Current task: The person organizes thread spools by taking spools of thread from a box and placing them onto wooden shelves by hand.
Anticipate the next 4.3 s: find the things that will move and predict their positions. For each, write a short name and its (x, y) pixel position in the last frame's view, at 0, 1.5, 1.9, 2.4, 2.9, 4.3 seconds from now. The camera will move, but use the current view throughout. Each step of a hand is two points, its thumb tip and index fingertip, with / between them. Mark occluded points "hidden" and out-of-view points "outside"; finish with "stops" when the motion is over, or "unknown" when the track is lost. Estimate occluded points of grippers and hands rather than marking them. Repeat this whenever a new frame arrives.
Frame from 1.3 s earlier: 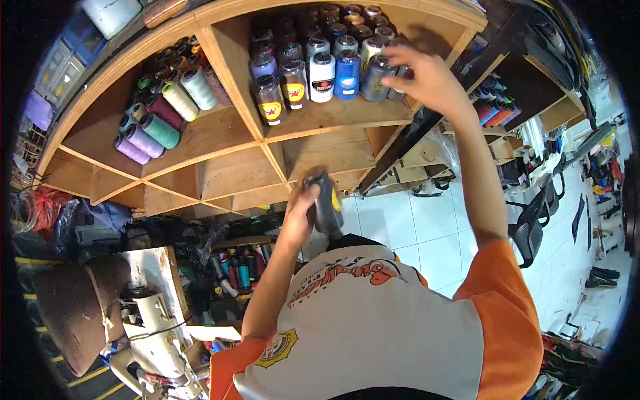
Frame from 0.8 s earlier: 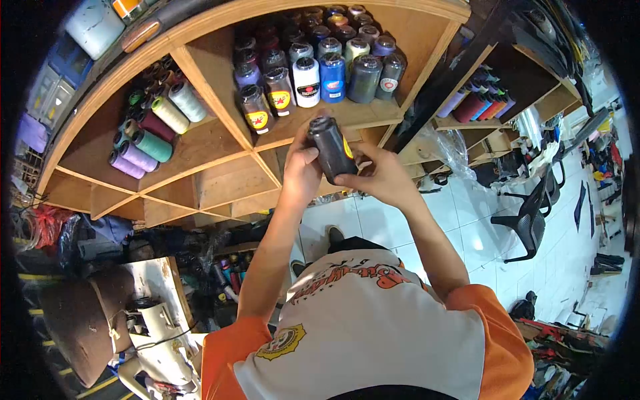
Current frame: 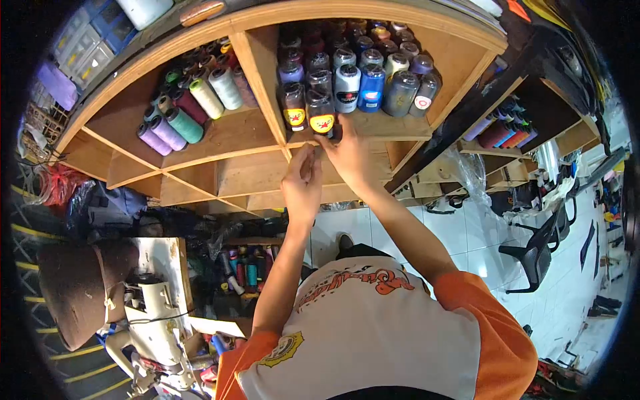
black thread spool with yellow label: (321, 112) (316, 136) (316, 136) hidden hidden hidden
blue thread spool: hidden (219, 352) (219, 352) (221, 353) (202, 323) (369, 109)
large dark grey thread spool: hidden (217, 395) (224, 390) (216, 394) (216, 388) (297, 256)
light grey thread spool with yellow label: hidden (214, 391) (214, 391) (214, 391) (208, 392) (309, 227)
left hand: (318, 162)/(308, 146) (197, 328)/(192, 325) (228, 379)/(228, 393) (220, 384)/(225, 398) (233, 390)/(214, 384) (302, 281)/(303, 235)
right hand: (318, 138)/(339, 117) (272, 265)/(275, 262) (220, 334)/(210, 335) (222, 342)/(212, 348) (211, 325)/(202, 313) (360, 109)/(377, 83)

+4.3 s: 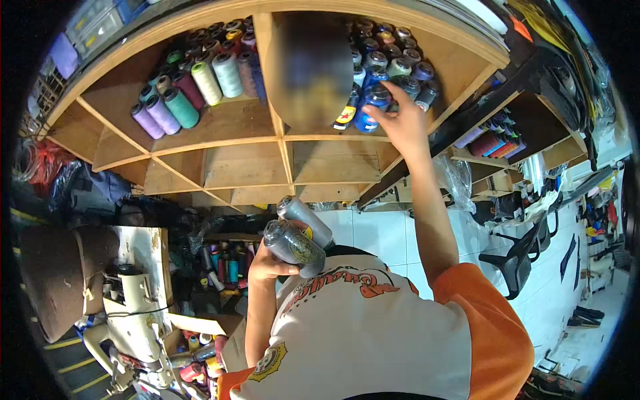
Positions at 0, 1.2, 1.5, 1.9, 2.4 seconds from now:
large dark grey thread spool: (294, 248) (350, 188) (359, 198) (364, 201) (357, 204)
light grey thread spool with yellow label: (305, 220) (381, 169) (371, 165) (417, 139) (422, 114)
left hand: (296, 275)/(298, 227) (341, 219)/(348, 172) (356, 227)/(361, 185) (363, 230)/(368, 176) (358, 231)/(362, 194)
right hand: (364, 106)/(382, 84) (391, 180)/(369, 171) (373, 189)/(369, 163) (409, 154)/(416, 137) (413, 129)/(430, 112)

